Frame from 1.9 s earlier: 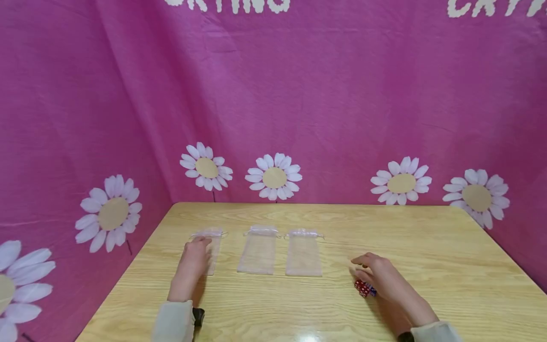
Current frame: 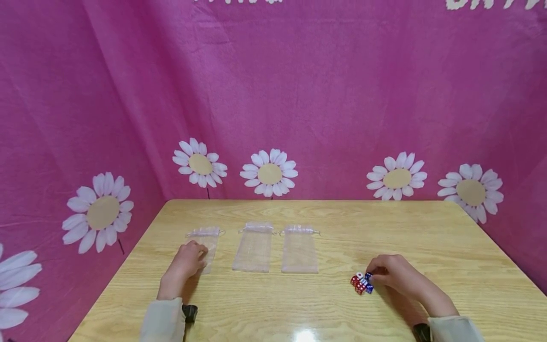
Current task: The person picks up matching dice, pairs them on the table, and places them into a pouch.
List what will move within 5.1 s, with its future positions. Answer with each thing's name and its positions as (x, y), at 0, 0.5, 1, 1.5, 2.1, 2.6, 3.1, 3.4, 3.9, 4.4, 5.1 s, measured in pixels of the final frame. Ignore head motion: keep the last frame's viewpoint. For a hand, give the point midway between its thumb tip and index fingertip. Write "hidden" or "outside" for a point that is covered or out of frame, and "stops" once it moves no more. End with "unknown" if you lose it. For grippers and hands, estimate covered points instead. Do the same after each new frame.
blue die: (368, 276) (370, 266) (372, 255) (358, 259) (328, 271) (307, 273) (289, 276) (282, 284) (274, 300) (273, 305) (273, 307)
right hand: (366, 272) (369, 263) (372, 253) (358, 257) (330, 267) (308, 270) (289, 273) (283, 281) (275, 298) (276, 303) (305, 275)

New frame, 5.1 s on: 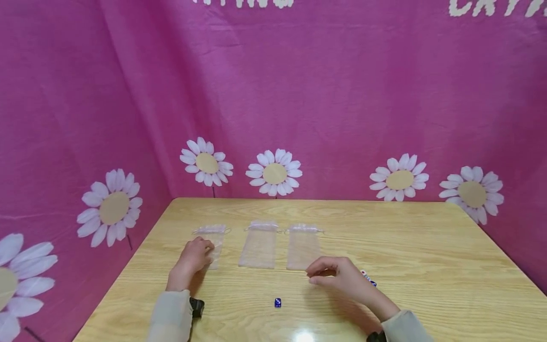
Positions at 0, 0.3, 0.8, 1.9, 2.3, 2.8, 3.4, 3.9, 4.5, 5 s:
blue die: (373, 284) (373, 284) (373, 284) (373, 284) (378, 279) (385, 276) (386, 276) (362, 274) (328, 269) (306, 269)
right hand: (310, 271) (338, 267) (371, 268) (371, 282) (374, 276) (384, 272) (386, 272) (363, 269) (330, 265) (308, 265)

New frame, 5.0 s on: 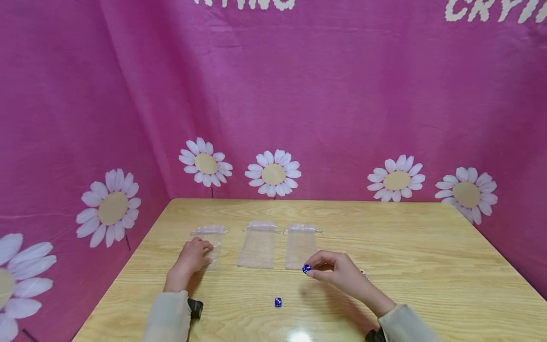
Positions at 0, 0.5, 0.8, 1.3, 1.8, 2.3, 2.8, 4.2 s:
blue die: (306, 269) (296, 282) (292, 291) (290, 299) stops
sheer drawstring pouch: (210, 247) (210, 247) (210, 247) (210, 247) (212, 248) (214, 249) (212, 250) (236, 245)
left hand: (218, 251) (218, 250) (218, 250) (217, 250) (215, 251) (216, 252) (216, 254) (235, 246)
right hand: (308, 265) (298, 280) (294, 289) (291, 297) (292, 297) (294, 293) (293, 288) (278, 261)

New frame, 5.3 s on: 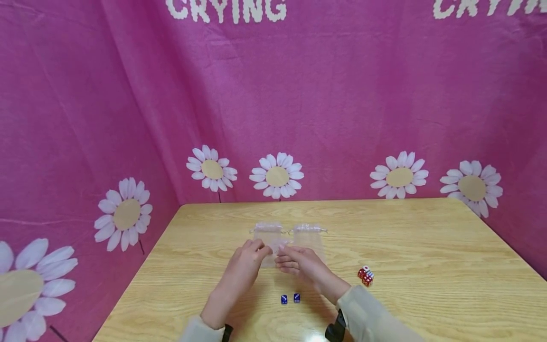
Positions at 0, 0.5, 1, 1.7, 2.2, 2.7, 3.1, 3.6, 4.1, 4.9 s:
sheer drawstring pouch: (273, 251) (272, 247) (260, 249) (258, 256) (256, 264) (256, 273) (257, 277) (258, 284) (260, 287) (262, 280)
left hand: (268, 250) (270, 255) (259, 263) (242, 235) (244, 251) (244, 263) (245, 268) (247, 276) (251, 281) (250, 281)
right hand: (281, 245) (277, 248) (270, 251) (269, 252) (269, 262) (271, 266) (273, 269) (277, 274) (275, 277) (297, 267)

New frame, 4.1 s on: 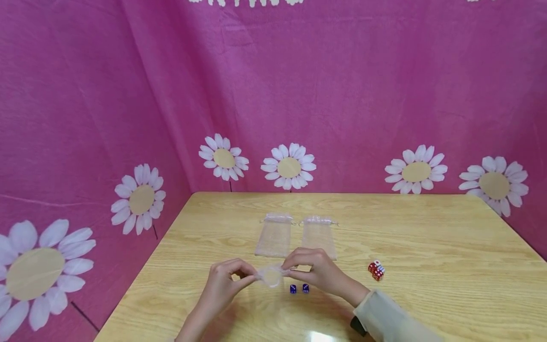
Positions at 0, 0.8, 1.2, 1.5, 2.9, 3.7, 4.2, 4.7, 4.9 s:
blue die: (305, 289) (305, 289) (305, 289) (305, 287) (321, 264) (301, 258) (293, 264) (286, 283) (278, 281)
sheer drawstring pouch: (270, 277) (272, 271) (273, 270) (274, 270) (277, 271) (281, 271) (281, 273) (284, 276) (279, 269)
left hand: (262, 271) (261, 271) (261, 270) (262, 270) (266, 270) (270, 270) stops
right hand: (286, 268) (308, 259) (310, 266) (307, 279) (322, 259) (303, 256) (294, 262) stops

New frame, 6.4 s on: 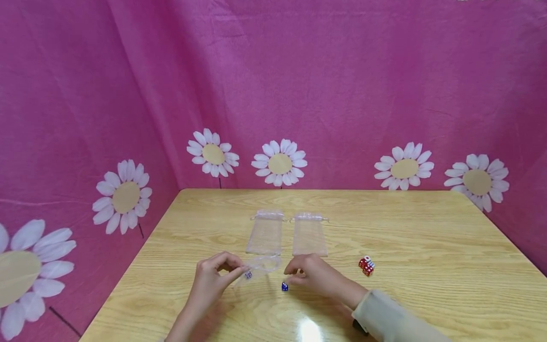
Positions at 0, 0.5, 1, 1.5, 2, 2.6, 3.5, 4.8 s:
blue die: (285, 286) (284, 286) (292, 269) (313, 259) (291, 257) (275, 262) hidden hidden
sheer drawstring pouch: (262, 265) (263, 265) (263, 267) (265, 267) (265, 267) (262, 269) (266, 266) (272, 274)
left hand: (251, 263) (251, 263) (252, 264) (254, 265) (254, 265) (255, 265) (259, 265) (256, 273)
right hand: (288, 275) (287, 283) (294, 265) (314, 256) (294, 253) (277, 258) (296, 248) (293, 248)

